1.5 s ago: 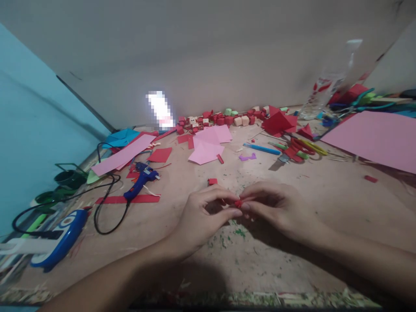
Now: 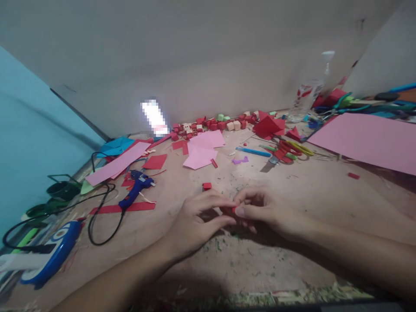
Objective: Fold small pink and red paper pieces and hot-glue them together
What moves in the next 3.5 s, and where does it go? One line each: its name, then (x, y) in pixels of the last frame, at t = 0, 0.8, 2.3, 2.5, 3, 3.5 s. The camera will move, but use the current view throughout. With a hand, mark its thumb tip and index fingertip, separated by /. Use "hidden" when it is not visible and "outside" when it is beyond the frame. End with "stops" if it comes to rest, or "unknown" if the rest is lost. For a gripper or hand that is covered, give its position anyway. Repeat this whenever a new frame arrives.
red accordion-folded paper strip: (231, 210) (234, 214) (239, 193) (239, 194) (243, 186) (240, 186)
blue hot glue gun: (137, 185) (137, 185) (139, 182) (130, 176) (188, 167) (191, 180)
red paper scrap: (127, 180) (127, 180) hidden hidden (212, 166) (218, 185)
left hand: (235, 219)/(238, 208) (229, 219)/(238, 216) (142, 188)/(137, 185) (138, 183)/(131, 181) (195, 180)/(192, 186) (200, 189)/(205, 198)
right hand: (232, 211)/(236, 214) (229, 218)/(231, 220) (236, 199)/(236, 193) (236, 197)/(238, 192) (239, 188)/(239, 183) (239, 189)/(240, 184)

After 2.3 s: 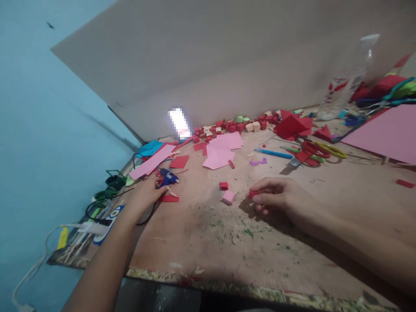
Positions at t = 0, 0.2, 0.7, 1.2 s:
blue hot glue gun: (166, 179) (161, 173) (207, 166) (209, 178)
red paper scrap: hidden hidden (229, 167) (234, 184)
left hand: (169, 184)/(165, 182) (166, 180)/(161, 178) (211, 179)/(209, 184) (215, 187)/(220, 196)
right hand: (249, 199)/(250, 194) (249, 197)/(252, 193) (253, 189)/(253, 185) (252, 189)/(254, 186)

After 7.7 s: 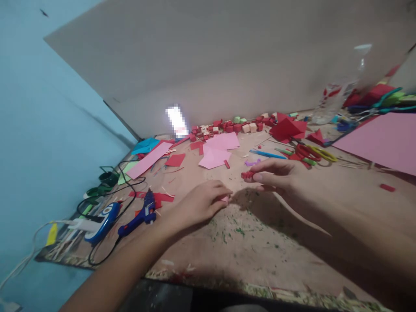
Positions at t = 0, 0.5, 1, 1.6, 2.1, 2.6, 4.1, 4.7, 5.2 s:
small pink paper box: (226, 198) (226, 194) (225, 199) (231, 202) (231, 203) (231, 202) (238, 207) stops
red accordion-folded paper strip: (248, 176) (245, 189) (232, 199) (235, 205) (235, 206) hidden hidden hidden hidden
left hand: (230, 202)/(236, 198) (232, 209)/(231, 190) (237, 215)/(237, 198) (238, 218)/(239, 200) (238, 217)/(239, 200) (234, 217)/(238, 200) (241, 217)/(239, 187) (241, 215)/(233, 183) (239, 212)/(232, 184)
right hand: (250, 175)/(252, 172) (262, 188)/(254, 190) (253, 202)/(238, 208) (250, 215)/(252, 230) (244, 219)/(246, 223) unknown

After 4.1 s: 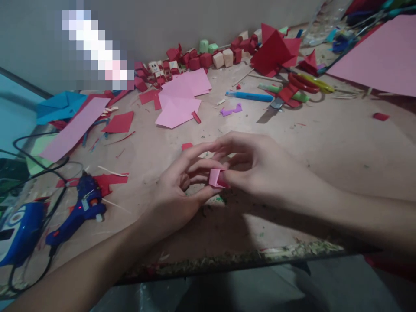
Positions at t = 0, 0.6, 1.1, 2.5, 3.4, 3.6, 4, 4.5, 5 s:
small pink paper box: (217, 179) (216, 173) (217, 171) (219, 172) (216, 170) (214, 167) (210, 167) stops
left hand: (223, 185)/(217, 144) (223, 182)/(208, 140) (219, 180)/(207, 142) (220, 181)/(213, 147) (219, 177)/(216, 161) (219, 177)/(212, 159) stops
right hand: (222, 174)/(203, 155) (221, 169)/(209, 163) (220, 170)/(206, 161) (223, 175)/(205, 157) (221, 151)/(217, 152) (226, 153)/(223, 159) (227, 167)/(218, 172) (225, 172)/(220, 176) (228, 169)/(220, 172)

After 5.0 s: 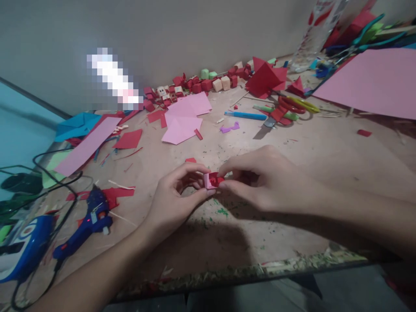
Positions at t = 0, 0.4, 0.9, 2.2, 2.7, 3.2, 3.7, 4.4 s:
small pink paper box: (211, 181) (212, 183) (214, 180) (209, 194) (210, 197) (215, 186) (220, 182) (217, 184)
red accordion-folded paper strip: (218, 180) (217, 181) (215, 176) (209, 188) (206, 187) (210, 174) (214, 168) (212, 173)
blue hot glue gun: (92, 218) (92, 218) (92, 218) (92, 218) (92, 218) (92, 218) (92, 218) (68, 215)
red paper scrap: (111, 198) (111, 198) (111, 198) (111, 198) (111, 198) (111, 198) (111, 198) (87, 192)
left hand: (216, 188)/(210, 173) (219, 193)/(214, 175) (219, 191)/(214, 176) (204, 185)/(204, 189) (201, 183)/(202, 189) (183, 166)/(187, 169) (72, 199)/(79, 193) (69, 225)/(69, 206)
right hand: (226, 182)/(219, 185) (226, 180)/(217, 183) (217, 174)/(215, 178) (206, 195)/(204, 193) (204, 188)/(202, 194) (208, 178)/(210, 180) (213, 171)/(215, 171) (207, 174)/(213, 179)

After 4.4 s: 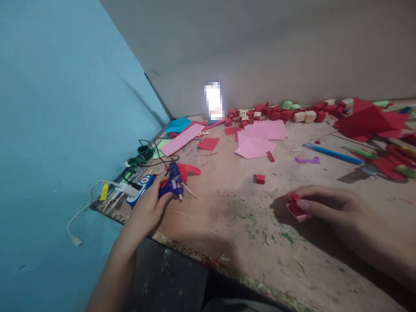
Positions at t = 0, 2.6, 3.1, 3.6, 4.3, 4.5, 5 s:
small pink paper box: (298, 211) (215, 200) (215, 200) (215, 197) (307, 191) (305, 200) (306, 209)
red accordion-folded paper strip: (294, 198) (213, 196) (213, 196) (214, 191) (302, 176) (298, 183) (299, 196)
blue hot glue gun: (172, 183) hidden (178, 215) (179, 205) (174, 184) (178, 187) (178, 187)
red paper scrap: (183, 173) hidden (181, 225) (182, 214) (184, 178) (187, 179) (187, 179)
long flat red paper strip: (184, 168) hidden (214, 221) (215, 217) (184, 161) stops
right hand: (291, 198)/(293, 205) (216, 196)/(209, 200) (216, 197)/(209, 199) (216, 192)/(211, 195) (300, 178)/(301, 180) (298, 185)/(298, 186) (302, 201)/(295, 202)

